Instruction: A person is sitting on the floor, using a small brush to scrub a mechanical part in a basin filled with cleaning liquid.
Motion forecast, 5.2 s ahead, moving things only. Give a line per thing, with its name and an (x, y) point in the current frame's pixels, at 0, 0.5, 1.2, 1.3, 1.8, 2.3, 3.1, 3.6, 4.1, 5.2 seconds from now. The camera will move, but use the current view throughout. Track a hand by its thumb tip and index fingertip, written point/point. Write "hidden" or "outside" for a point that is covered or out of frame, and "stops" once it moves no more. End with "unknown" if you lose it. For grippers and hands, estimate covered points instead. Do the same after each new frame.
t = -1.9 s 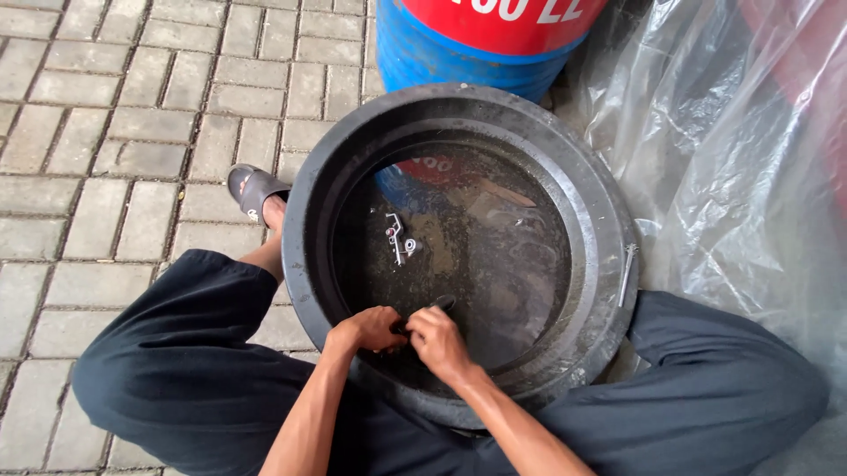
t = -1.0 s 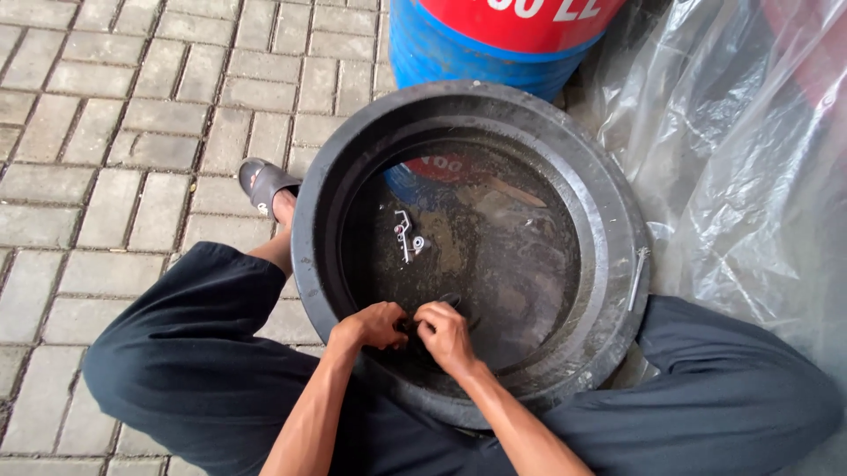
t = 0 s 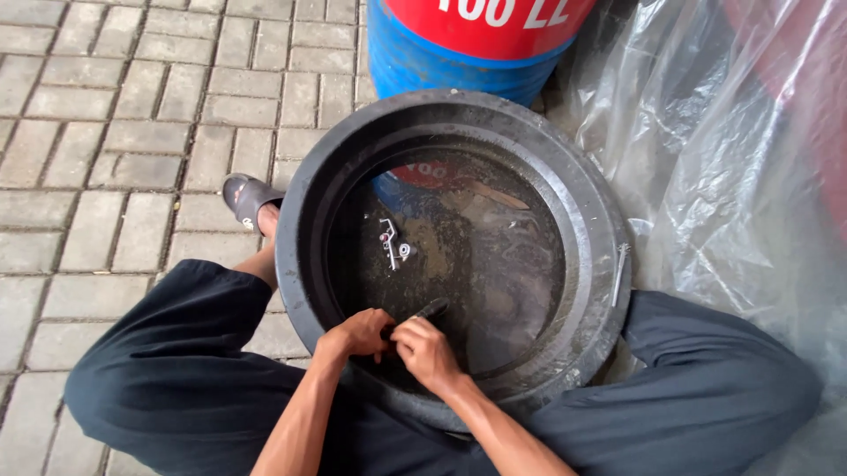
dark cylindrical metal part: (389, 332) (398, 328) (395, 333) (392, 332) (407, 326) (406, 322) (399, 325) (397, 328) (392, 333) (400, 331)
small dark scrubbing brush or pad: hidden (407, 320) (416, 318) (418, 317) (424, 316) (418, 315) hidden hidden hidden (414, 319)
left hand: (389, 347)/(387, 348) (396, 350)/(390, 344) (398, 352)/(388, 351) (391, 352)/(384, 348) (400, 356)/(390, 346) (415, 329)/(392, 346) (400, 334)/(395, 342) (393, 341)/(394, 335) (384, 345)/(400, 338) (404, 342)/(389, 338)
right hand: (399, 336)/(394, 341) (418, 322)/(415, 318) (408, 335)/(407, 331) (400, 341)/(400, 339) (430, 320)/(426, 311) (424, 321)/(420, 317) (413, 327)/(408, 324) (407, 323)/(400, 322) (396, 341)/(390, 335) (413, 322)/(419, 320)

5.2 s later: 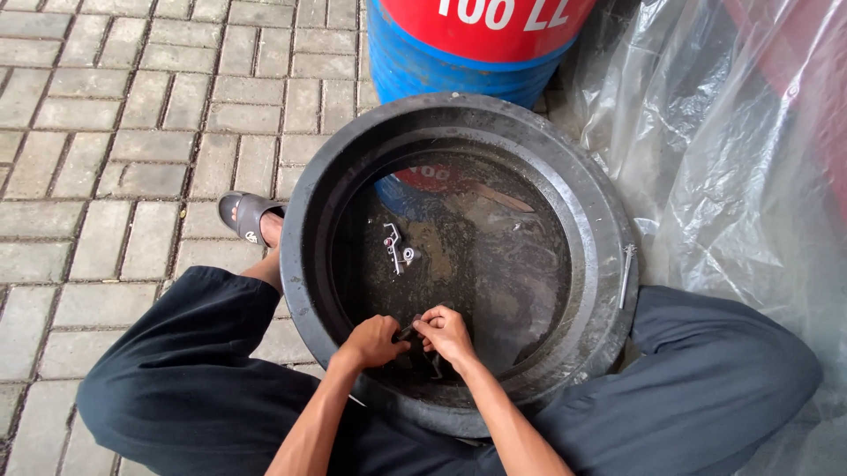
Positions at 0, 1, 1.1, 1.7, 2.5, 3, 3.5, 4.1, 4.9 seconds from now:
dark cylindrical metal part: (404, 333) (405, 328) (402, 332) (402, 332) (420, 323) (437, 315) (438, 315) (414, 324) (418, 320)
small dark scrubbing brush or pad: (417, 321) (418, 316) (419, 316) (427, 313) (437, 310) (462, 310) (442, 307) (426, 315) (425, 314)
left hand: (408, 345)/(393, 341) (402, 345)/(389, 341) (397, 344)/(386, 336) (404, 345)/(388, 342) (419, 344)/(394, 350) (438, 333)/(433, 336) (434, 318)/(449, 309) (395, 328)/(417, 318) (398, 310)/(419, 317)
right hand: (416, 324)/(422, 322) (419, 320)/(424, 321) (411, 326)/(412, 327) (415, 322)/(417, 324) (441, 308)/(439, 305) (471, 312)/(467, 309) (456, 312)/(446, 305) (441, 323)/(432, 322) (435, 320)/(427, 317)

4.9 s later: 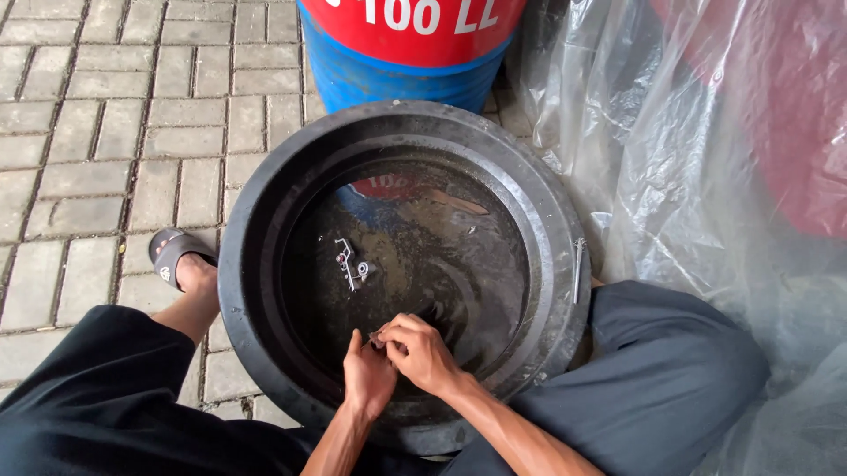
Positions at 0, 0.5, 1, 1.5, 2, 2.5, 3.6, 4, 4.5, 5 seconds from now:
left hand: (356, 332)/(378, 339) (350, 316)/(391, 319) (347, 314)/(392, 315) (350, 311)/(394, 309) (353, 318)/(394, 308) (350, 315)/(393, 306) (350, 319)/(392, 310) (351, 317)/(392, 309) (353, 308)/(393, 301) (352, 307)/(391, 303)
right hand: (388, 343)/(379, 341) (399, 339)/(393, 341) (380, 355)/(374, 359) (388, 349)/(380, 355) (390, 354)/(380, 346) (393, 345)/(384, 339) (382, 351)/(377, 348) (384, 351)/(375, 346) (393, 334)/(388, 337) (389, 340)/(381, 339)

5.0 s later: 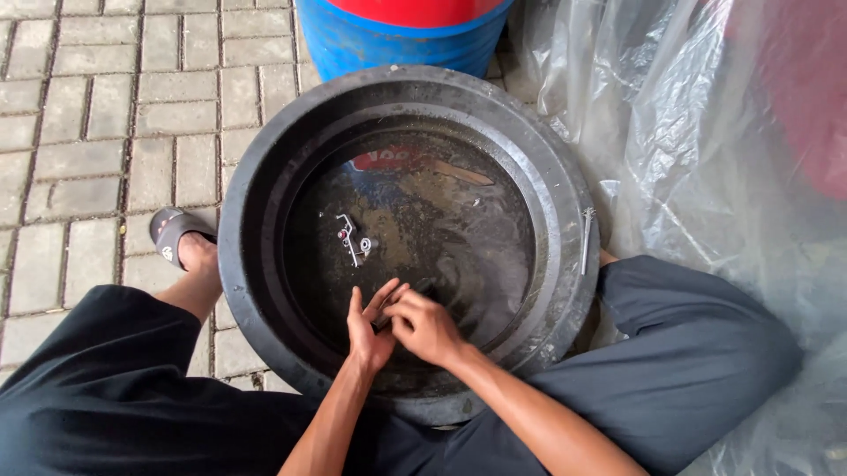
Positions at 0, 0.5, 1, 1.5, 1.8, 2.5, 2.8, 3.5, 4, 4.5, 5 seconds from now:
right hand: (394, 318)/(385, 317) (388, 331)/(384, 334) (395, 322)/(388, 326) (386, 327)/(378, 333) (387, 328)/(377, 335) (390, 322)/(379, 323) (391, 321)/(385, 318) (400, 315)/(396, 311) (389, 329)/(383, 322) (387, 324)/(382, 316) (397, 312)/(397, 302)

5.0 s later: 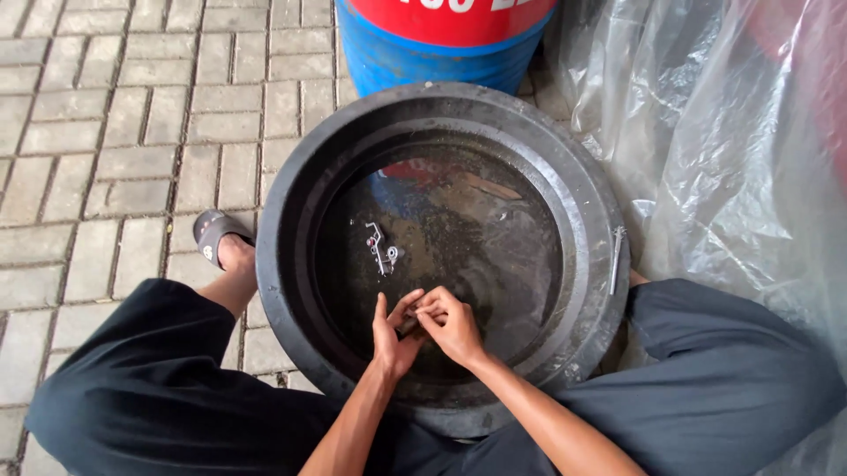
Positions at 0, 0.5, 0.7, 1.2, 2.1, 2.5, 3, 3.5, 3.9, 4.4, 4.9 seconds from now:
small dark scrubbing brush or pad: (414, 312) (414, 312) (414, 312) (415, 312) (420, 309) (431, 298) (425, 306) (420, 313) stops
right hand: (419, 316)/(420, 306) (406, 326)/(411, 315) (411, 320)/(416, 311) (421, 313)/(424, 302) (427, 311)/(428, 301) (437, 298)/(429, 287) (427, 320)/(422, 323) (428, 313)/(421, 315) (422, 319)/(413, 322) (428, 314)/(422, 315) (426, 311)/(416, 312)

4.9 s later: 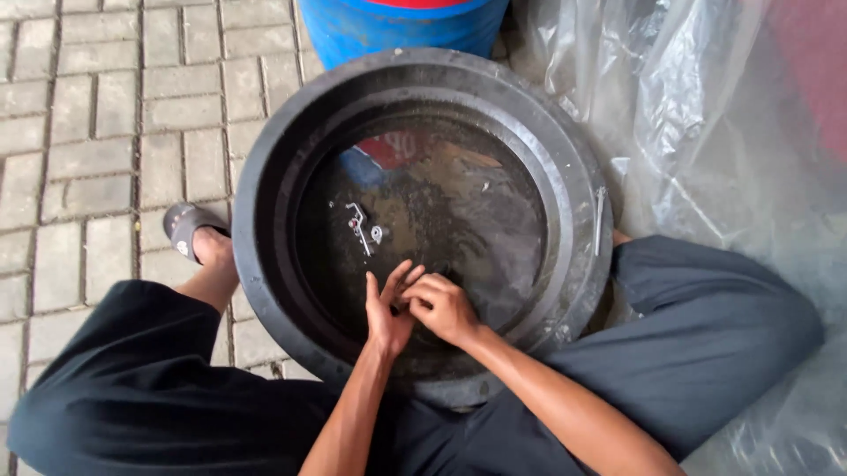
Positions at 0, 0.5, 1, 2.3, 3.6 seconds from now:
dark cylindrical metal part: (398, 307) (406, 322) (405, 309) (394, 315) (403, 312)
right hand: (414, 296)/(404, 297) (409, 318)/(404, 313) (418, 304)/(413, 298) (400, 312)/(397, 311) (413, 302)/(409, 289)

